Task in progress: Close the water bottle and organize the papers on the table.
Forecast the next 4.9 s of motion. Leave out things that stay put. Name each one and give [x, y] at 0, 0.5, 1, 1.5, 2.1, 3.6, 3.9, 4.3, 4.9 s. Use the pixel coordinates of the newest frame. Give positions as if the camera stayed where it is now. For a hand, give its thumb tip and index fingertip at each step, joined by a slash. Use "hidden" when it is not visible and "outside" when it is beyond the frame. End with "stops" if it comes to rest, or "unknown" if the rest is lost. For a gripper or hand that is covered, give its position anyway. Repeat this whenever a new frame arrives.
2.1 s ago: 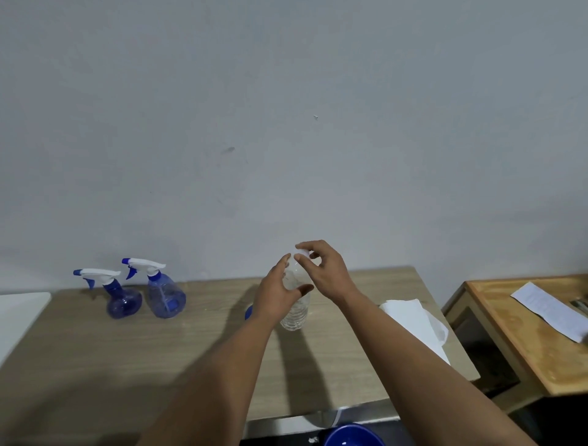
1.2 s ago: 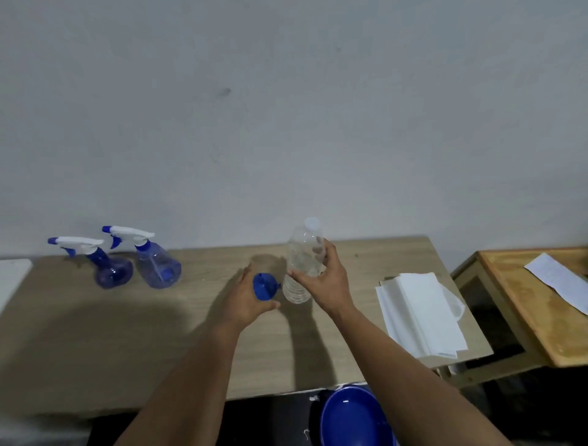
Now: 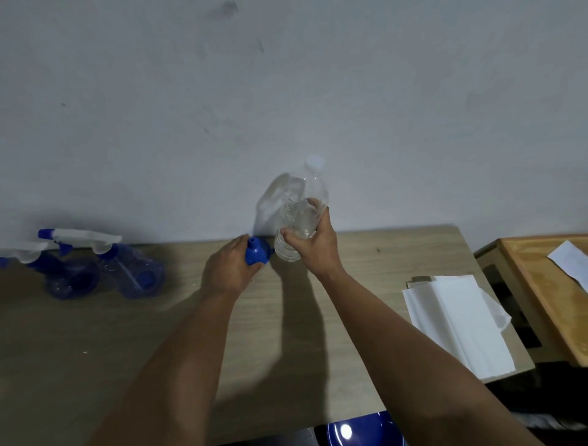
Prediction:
white paper towel sheet: [473, 322] [473, 322] [473, 322] [473, 322] [457, 324] [500, 323] [416, 311] [323, 344] [10, 378]
left hand: [263, 267]/[252, 247] [257, 272]/[237, 251] [423, 363]/[406, 313] [440, 372]/[426, 334] [435, 328]/[438, 320] [520, 314]/[504, 281] [416, 298]/[434, 274] [319, 338]/[322, 310] outside
right hand: [285, 234]/[306, 206] [296, 266]/[346, 232] [462, 344]/[496, 323] [494, 323]/[504, 302] [487, 334]/[489, 317] [511, 303]/[494, 303] [440, 302]/[437, 302] [356, 324]/[347, 322] [84, 355]/[66, 339]

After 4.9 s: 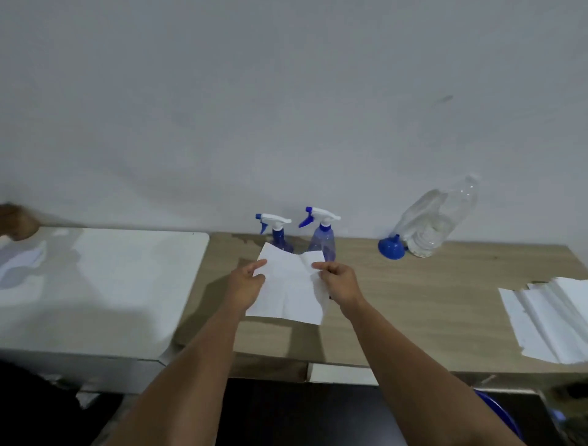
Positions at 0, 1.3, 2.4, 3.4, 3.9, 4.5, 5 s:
white paper towel sheet: [288, 286] [245, 288] [320, 298] [427, 290] [447, 304] [442, 314] [417, 315]
left hand: [260, 279]/[267, 262] [235, 287]/[231, 270] [316, 301]/[304, 282] [427, 291]/[411, 274] [444, 308]/[429, 287] [443, 319]/[428, 295] [414, 319]/[401, 294]
right hand: [326, 280]/[314, 270] [242, 295]/[256, 271] [325, 304]/[332, 280] [438, 296]/[441, 275] [466, 309]/[468, 290] [455, 318]/[461, 300] [430, 316]/[439, 301]

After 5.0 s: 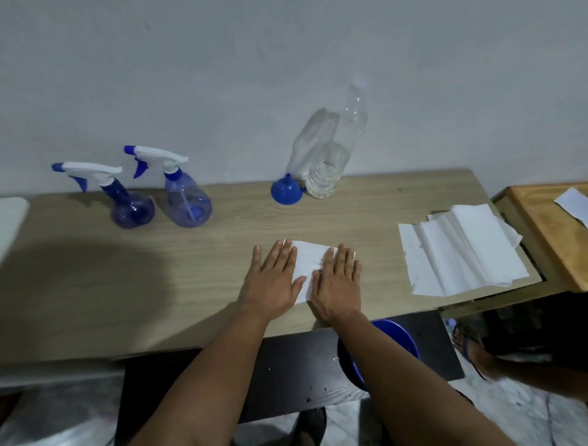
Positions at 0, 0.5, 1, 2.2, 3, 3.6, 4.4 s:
white paper towel sheet: [309, 269] [146, 274] [43, 288] [136, 324] [346, 270] [342, 276] outside
left hand: [302, 275]/[292, 247] [137, 283]/[129, 257] [28, 295]/[24, 273] [123, 337]/[118, 312] [343, 275]/[327, 249] [339, 294]/[334, 270] outside
right hand: [319, 270]/[335, 249] [151, 274]/[179, 248] [58, 278]/[84, 249] [151, 338]/[162, 305] [365, 267]/[369, 242] [359, 295]/[354, 272] outside

